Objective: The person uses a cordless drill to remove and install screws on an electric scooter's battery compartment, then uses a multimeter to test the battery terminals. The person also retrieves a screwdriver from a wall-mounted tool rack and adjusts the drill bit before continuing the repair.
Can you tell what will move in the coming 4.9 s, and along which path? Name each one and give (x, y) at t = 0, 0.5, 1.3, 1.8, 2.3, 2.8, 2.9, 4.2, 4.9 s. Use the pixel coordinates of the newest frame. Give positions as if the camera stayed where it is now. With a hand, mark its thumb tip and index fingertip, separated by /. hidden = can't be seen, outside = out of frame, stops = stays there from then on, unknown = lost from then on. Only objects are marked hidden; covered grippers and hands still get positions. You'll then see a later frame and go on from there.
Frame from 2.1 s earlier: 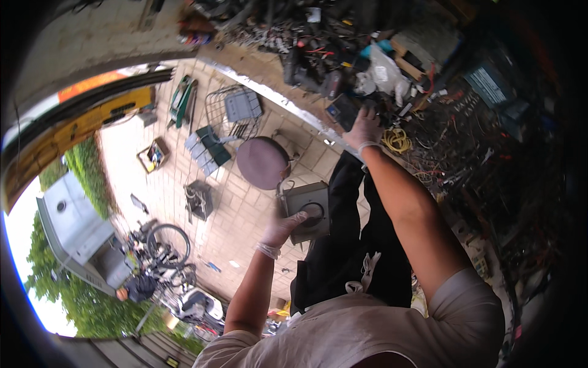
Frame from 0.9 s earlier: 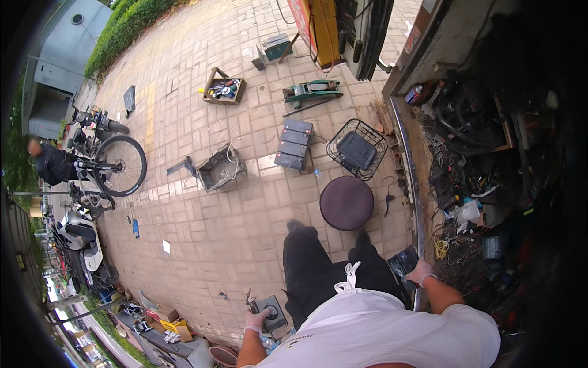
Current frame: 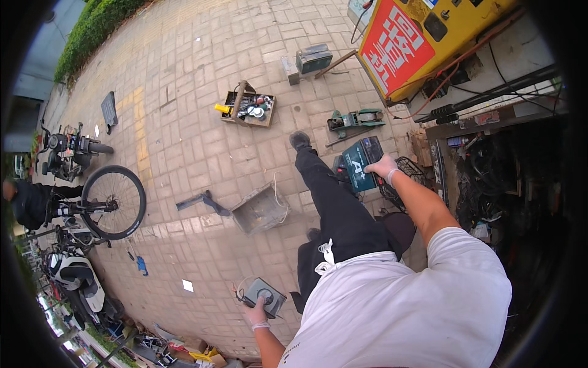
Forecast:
grey analog battery tester: (265, 297) (271, 258) (246, 189) (300, 168) (419, 294) (464, 314) (465, 312) (515, 234) (516, 239)
teal battery with blue-grey top: (364, 164) (308, 92) (307, 86) stops
left hand: (261, 296)/(247, 295) (269, 257)/(250, 258) (244, 183)/(234, 181) (290, 152)/(301, 149) (428, 283)/(423, 279) (467, 314)/(463, 311) (469, 311)/(465, 308) (516, 232)/(521, 226) (517, 237)/(522, 228)
right hand: (367, 171)/(378, 162) (317, 97)/(318, 88) (349, 137)/(355, 137) (382, 253)/(383, 253) (427, 305)/(422, 294) (464, 321)/(460, 315) (466, 320)/(463, 313) (474, 279)/(471, 278) (488, 255)/(492, 249)

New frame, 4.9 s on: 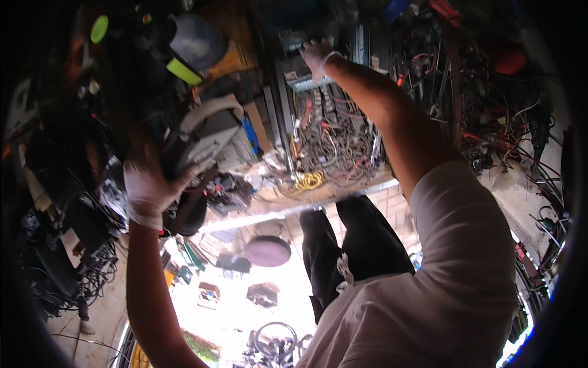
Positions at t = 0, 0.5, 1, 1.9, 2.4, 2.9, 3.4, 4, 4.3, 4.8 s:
grey analog battery tester: (207, 147) (204, 139) (199, 143) (286, 204) (352, 230) (397, 192) (395, 182) (347, 175) stops
black rectangular battery: (308, 44) (313, 91) (324, 145) (330, 159) (330, 160) (330, 160) (330, 160) hidden hidden hidden
test probe with red lead: hidden hidden hidden hidden (319, 222) (333, 189) (345, 170) hidden hidden hidden
left hand: (195, 165)/(161, 138) (192, 158)/(161, 128) (186, 158)/(160, 130) (276, 216)/(260, 194) (327, 219)/(333, 222) (334, 192)/(337, 190) (346, 173)/(349, 174) (350, 170)/(356, 171) (349, 170)/(356, 165) (345, 170)/(355, 163)
right hand: (319, 78)/(306, 54) (328, 104)/(326, 84) (332, 165)/(325, 146) (332, 181)/(353, 147) (358, 237)/(354, 217) (399, 203)/(400, 191) (392, 194)/(400, 183) (343, 188)/(349, 172) (342, 186)/(348, 170) (338, 186)/(343, 172)

